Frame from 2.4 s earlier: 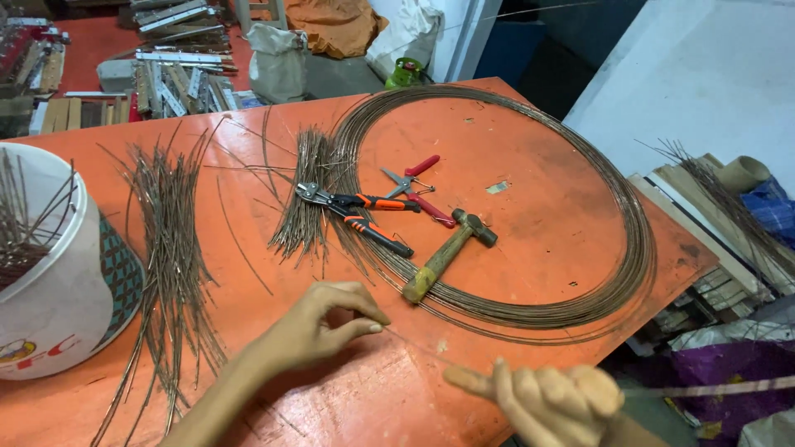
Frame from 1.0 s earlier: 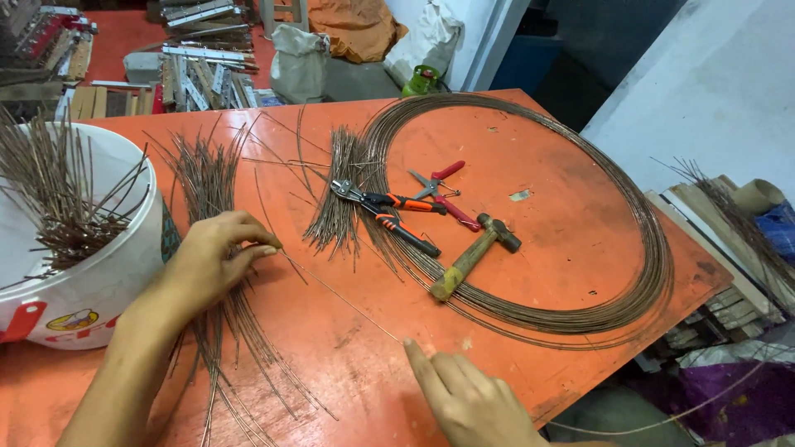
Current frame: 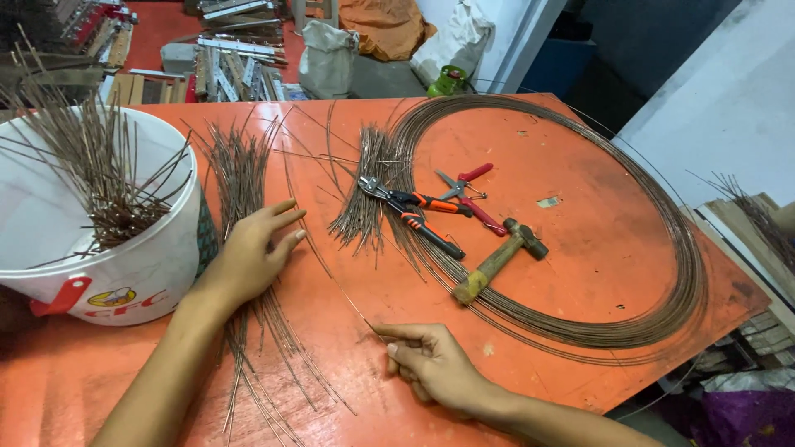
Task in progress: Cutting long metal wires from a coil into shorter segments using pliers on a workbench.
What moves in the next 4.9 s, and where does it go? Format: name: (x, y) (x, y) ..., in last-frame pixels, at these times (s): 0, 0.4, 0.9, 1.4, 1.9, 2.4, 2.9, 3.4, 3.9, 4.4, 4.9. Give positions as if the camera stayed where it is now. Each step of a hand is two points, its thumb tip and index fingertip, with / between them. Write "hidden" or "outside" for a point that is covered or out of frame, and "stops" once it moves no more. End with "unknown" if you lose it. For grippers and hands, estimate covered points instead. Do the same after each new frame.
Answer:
long copper wire strand: (373, 329) (372, 336) (339, 290) (349, 283) (345, 288) (345, 289) (342, 284) (336, 279) stops
left hand: (302, 232)/(304, 210) (312, 244)/(305, 224) (313, 243)/(306, 222) (313, 242)/(306, 207) (313, 243)/(309, 219) (315, 243)/(309, 220) (329, 255)/(308, 225) (330, 257)/(309, 225) (328, 255)/(308, 224) (324, 251)/(307, 224) (320, 250)/(308, 223)
right hand: (388, 347)/(370, 327) (380, 354)/(364, 326) (358, 325)/(342, 291) (371, 317)/(351, 283) (365, 321)/(347, 289) (368, 320)/(348, 287) (354, 324)/(345, 281) (360, 317)/(340, 278) (372, 321)/(342, 276) (377, 325)/(342, 275) (373, 316)/(343, 274)

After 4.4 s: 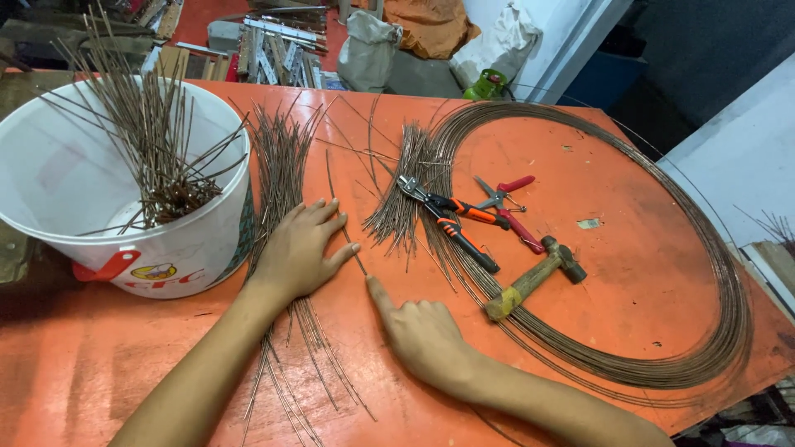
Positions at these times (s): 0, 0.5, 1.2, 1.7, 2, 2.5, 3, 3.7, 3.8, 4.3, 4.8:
long copper wire strand: (368, 277) (370, 276) (370, 276) (370, 275) (369, 273) (374, 267) (378, 251) (365, 257) (364, 259) (365, 281) (351, 282)
left hand: (358, 247)/(344, 217) (355, 245)/(344, 216) (355, 242)/(345, 215) (355, 242)/(344, 217) (356, 241)/(346, 214) (357, 240)/(344, 200) (347, 225)/(341, 228) (363, 264)/(374, 265) (361, 266)/(372, 267) (359, 263)/(368, 275) (337, 236)/(352, 245)
right hand: (404, 328)/(374, 274) (402, 319)/(375, 273) (392, 315)/(375, 273) (392, 316)/(374, 273) (394, 314)/(373, 272) (396, 310)/(379, 266) (397, 289)/(379, 248) (376, 293)/(366, 251) (376, 295)/(365, 252) (440, 214)/(453, 222) (442, 249)/(459, 190)

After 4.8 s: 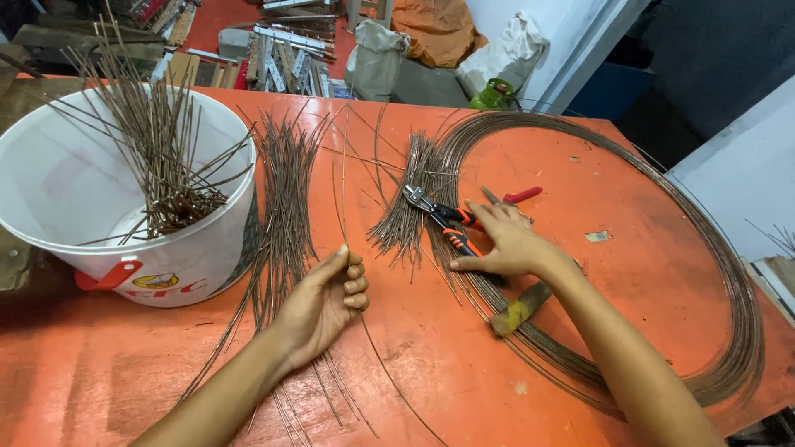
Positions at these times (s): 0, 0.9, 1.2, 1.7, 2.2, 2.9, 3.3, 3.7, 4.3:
orange and black cutting pliers: (451, 223) (419, 251) (410, 252) (407, 258) (405, 260) (409, 257) (409, 248) (442, 231) (448, 223)
long copper wire strand: (355, 298) (360, 303) (361, 310) (353, 317) stops
right hand: (447, 265)/(466, 205) (462, 270)/(449, 273) (457, 267)/(422, 272) (427, 284)/(409, 272) (419, 283)/(401, 274) (423, 275)/(418, 277) (423, 269)/(426, 274) (452, 261)/(464, 263) (445, 251)/(458, 206)

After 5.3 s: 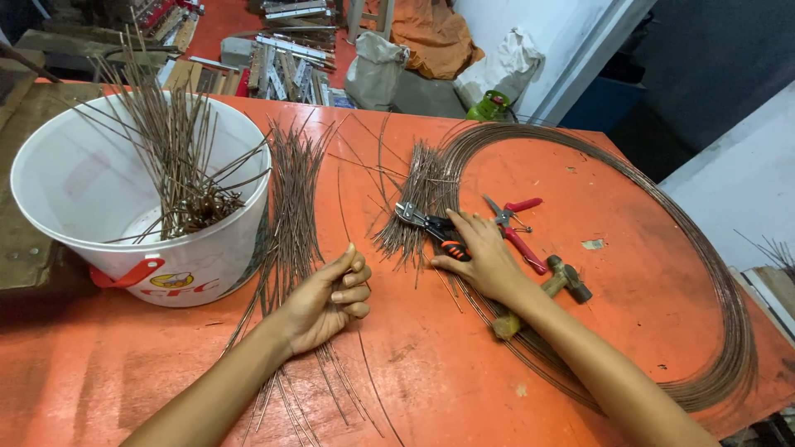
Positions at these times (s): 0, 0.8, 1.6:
long copper wire strand: (358, 318) (351, 330) (393, 291)
left hand: (352, 246)/(356, 266) (300, 206)/(310, 224) (323, 217)/(333, 207)
right hand: (432, 261)/(444, 213) (415, 373)/(395, 347) (412, 321)/(396, 293)

